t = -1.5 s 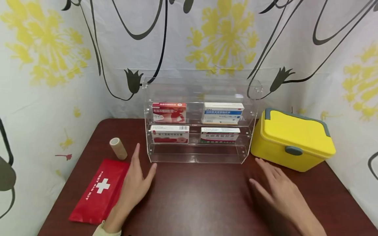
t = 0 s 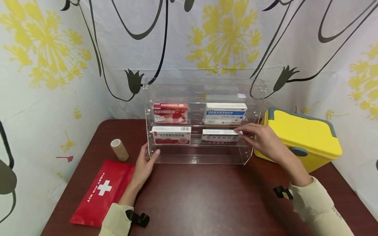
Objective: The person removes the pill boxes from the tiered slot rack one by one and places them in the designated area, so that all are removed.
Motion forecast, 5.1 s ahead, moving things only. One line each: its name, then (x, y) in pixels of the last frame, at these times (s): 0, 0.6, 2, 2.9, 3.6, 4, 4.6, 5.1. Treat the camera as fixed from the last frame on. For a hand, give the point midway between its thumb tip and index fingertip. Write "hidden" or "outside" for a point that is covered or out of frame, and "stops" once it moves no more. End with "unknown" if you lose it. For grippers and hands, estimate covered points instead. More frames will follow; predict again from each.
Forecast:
white, green and pink pill box: (221, 136) (221, 136) (225, 129) (227, 134) (228, 170) (227, 183) stops
right hand: (242, 134) (243, 133) (249, 126) (254, 129) (250, 159) (247, 173) (243, 172) (242, 172)

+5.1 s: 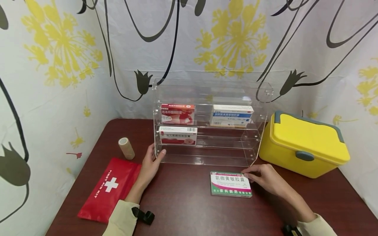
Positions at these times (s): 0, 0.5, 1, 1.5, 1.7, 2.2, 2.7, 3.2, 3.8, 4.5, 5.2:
white pill box with red stripe: (178, 136) (178, 136) (178, 136) (176, 136) (175, 136) (179, 125) (178, 137) (183, 176) (180, 185) stops
right hand: (247, 174) (243, 161) (197, 134) (194, 132) (195, 132) (199, 121) (202, 132) (204, 165) (199, 173) (198, 172) (217, 153)

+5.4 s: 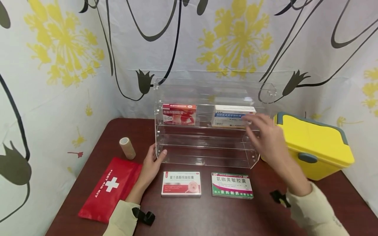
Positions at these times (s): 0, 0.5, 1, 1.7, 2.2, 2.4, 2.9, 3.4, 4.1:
white and blue pill box: (233, 117) (233, 117) (234, 116) (240, 99) (238, 150) (237, 189) (240, 225) stops
right hand: (246, 124) (255, 112) (256, 110) (268, 93) (267, 145) (263, 177) (259, 209) (257, 209) (247, 157)

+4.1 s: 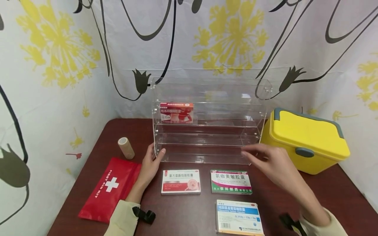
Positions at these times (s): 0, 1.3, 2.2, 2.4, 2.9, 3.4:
red and orange pill box: (177, 113) (174, 114) (175, 96) (176, 99) (186, 175) (183, 215)
right hand: (245, 153) (189, 107) (194, 88) (197, 93) (205, 164) (201, 200)

